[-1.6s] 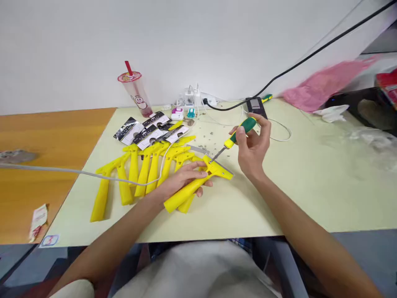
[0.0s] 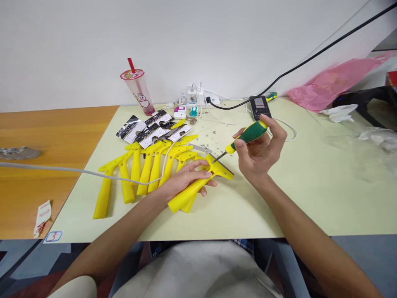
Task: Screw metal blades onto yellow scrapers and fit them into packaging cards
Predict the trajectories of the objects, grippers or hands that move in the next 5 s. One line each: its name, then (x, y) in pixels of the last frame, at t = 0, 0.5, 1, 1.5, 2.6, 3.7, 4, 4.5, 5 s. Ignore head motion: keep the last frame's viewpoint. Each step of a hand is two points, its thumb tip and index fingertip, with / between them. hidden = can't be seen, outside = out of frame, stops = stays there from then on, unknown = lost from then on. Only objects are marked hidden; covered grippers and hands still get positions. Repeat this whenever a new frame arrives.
green and yellow screwdriver: (244, 138) (240, 145) (227, 139) (236, 136) (236, 140) (236, 140) (235, 139) (236, 139) (233, 137)
left hand: (215, 174)/(209, 165) (213, 171)/(206, 162) (210, 169)/(202, 162) (212, 169)/(204, 161) (210, 169)/(204, 161) (212, 171)/(206, 163) (212, 171)/(204, 163) stops
right hand: (233, 145)/(260, 119) (219, 155)/(259, 130) (217, 148)/(240, 121) (225, 149)/(255, 117) (223, 156)/(248, 119) (224, 154)/(248, 120) (221, 152)/(247, 116) (224, 154)/(248, 116) (223, 151)/(245, 113)

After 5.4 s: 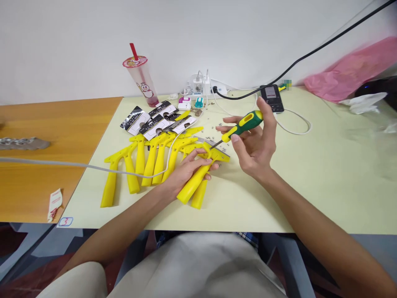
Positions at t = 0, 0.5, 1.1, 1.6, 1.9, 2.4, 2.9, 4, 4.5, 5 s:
green and yellow screwdriver: (241, 126) (239, 129) (242, 130) (240, 128) (242, 127) (235, 134) (154, 52) (157, 98) (159, 111) (174, 98)
yellow scraper with metal blade: (201, 174) (199, 173) (202, 175) (201, 174) (201, 174) (197, 169) (176, 156) (160, 158) (154, 155) (133, 132)
black and white packaging card: (154, 127) (154, 127) (154, 127) (154, 127) (154, 127) (154, 127) (154, 127) (154, 127) (149, 130) (159, 108)
left hand: (215, 160)/(205, 153) (215, 159)/(205, 152) (218, 162)/(208, 154) (218, 161)/(207, 154) (218, 161)/(208, 153) (212, 154)/(202, 145) (184, 131)/(175, 127) (164, 139)/(165, 134) (157, 137)/(157, 132) (133, 91)/(130, 94)
right hand: (228, 147)/(257, 101) (225, 149)/(255, 107) (229, 147)/(258, 107) (232, 144)/(254, 107) (234, 142)/(257, 106) (225, 144)/(258, 112) (147, 75)/(139, 16) (154, 106)/(155, 102) (159, 125)/(157, 120) unknown

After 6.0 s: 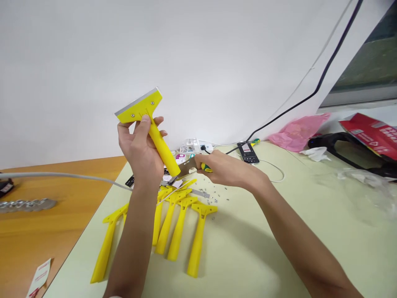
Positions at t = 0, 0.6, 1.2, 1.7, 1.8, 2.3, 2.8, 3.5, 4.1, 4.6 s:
green and yellow screwdriver: (205, 167) (208, 168) (217, 158) (230, 146) (232, 146) (240, 139) (248, 134) (252, 138) (251, 135) (255, 134)
yellow scraper with metal blade: (155, 135) (167, 140) (187, 145) (200, 157) (199, 158) (207, 167) (199, 161) (191, 164) (203, 170) (206, 165)
black and white packaging card: (186, 167) (186, 159) (190, 150) (199, 141) (199, 141) (204, 140) (214, 129) (198, 136) (214, 140) (218, 135)
left hand: (150, 113)/(138, 118) (168, 119)/(153, 119) (186, 127)/(178, 125) (199, 143)/(197, 141) (199, 145)/(197, 142) (206, 148)/(200, 127) (213, 143)/(212, 144) (197, 150)/(206, 155) (212, 152)/(219, 158) (211, 143)/(215, 147)
right hand: (203, 170)/(200, 172) (201, 173)/(199, 175) (206, 161)/(207, 162) (215, 146)/(218, 147) (215, 146)/(218, 148) (218, 137)/(225, 139) (224, 129)/(233, 132) (221, 132)/(228, 136) (226, 129)/(232, 136) (228, 128)/(234, 136)

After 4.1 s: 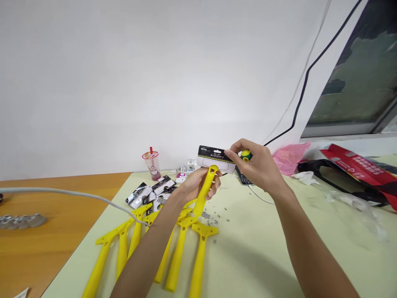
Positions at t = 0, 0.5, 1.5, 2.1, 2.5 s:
green and yellow screwdriver: (246, 156) (249, 155) (248, 162) (258, 167) (282, 176)
yellow scraper with metal blade: (207, 185) (209, 180) (199, 175) (218, 196) (256, 222)
black and white packaging card: (216, 159) (219, 155) (205, 158) (233, 171) (263, 189)
left hand: (214, 169)/(221, 175) (213, 161)/(217, 165) (201, 167)/(208, 166) (224, 181)/(235, 194) (255, 205)/(259, 208)
right hand: (226, 151)/(231, 156) (227, 150)/(232, 156) (222, 168)/(224, 157) (237, 172)/(243, 172) (261, 190)/(268, 186)

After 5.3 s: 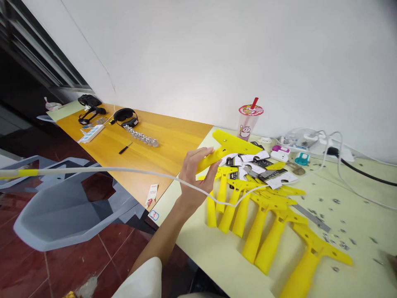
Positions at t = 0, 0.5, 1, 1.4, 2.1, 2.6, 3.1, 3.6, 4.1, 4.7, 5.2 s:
yellow scraper without blade: (218, 153) (233, 153) (222, 147) (297, 157) outside outside hidden hidden hidden hidden hidden
black and white packaging card: hidden hidden (227, 154) (308, 131) (395, 232) outside outside (345, 207) (346, 187) (365, 216) (381, 213)
left hand: (218, 161)/(214, 151) (229, 158)/(227, 148) (222, 152)/(217, 151) (259, 149)/(260, 150) outside outside outside/(389, 124) unknown

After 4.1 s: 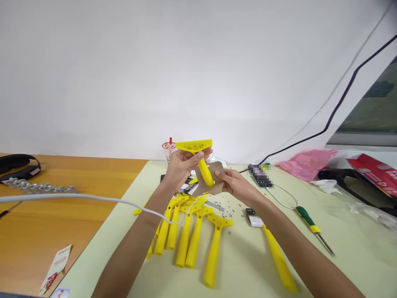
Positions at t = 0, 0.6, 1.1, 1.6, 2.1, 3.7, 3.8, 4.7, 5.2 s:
yellow scraper without blade: (201, 162) (203, 164) (208, 166) (209, 167) (208, 162) (228, 170) (228, 171) (225, 179) (224, 180)
black and white packaging card: (209, 179) (209, 188) (212, 184) (212, 187) (214, 181) (224, 176) (224, 177) (221, 185) (220, 186)
left hand: (206, 153)/(206, 146) (208, 152)/(206, 144) (215, 157)/(212, 149) (215, 157)/(214, 153) (213, 153)/(212, 154) unknown
right hand: (212, 170)/(209, 175) (216, 208)/(204, 186) (209, 190)/(201, 180) (210, 187)/(204, 181) (218, 173)/(222, 177) (226, 167)/(230, 164) (224, 169)/(229, 165) (219, 176)/(221, 173) (218, 177)/(221, 175)

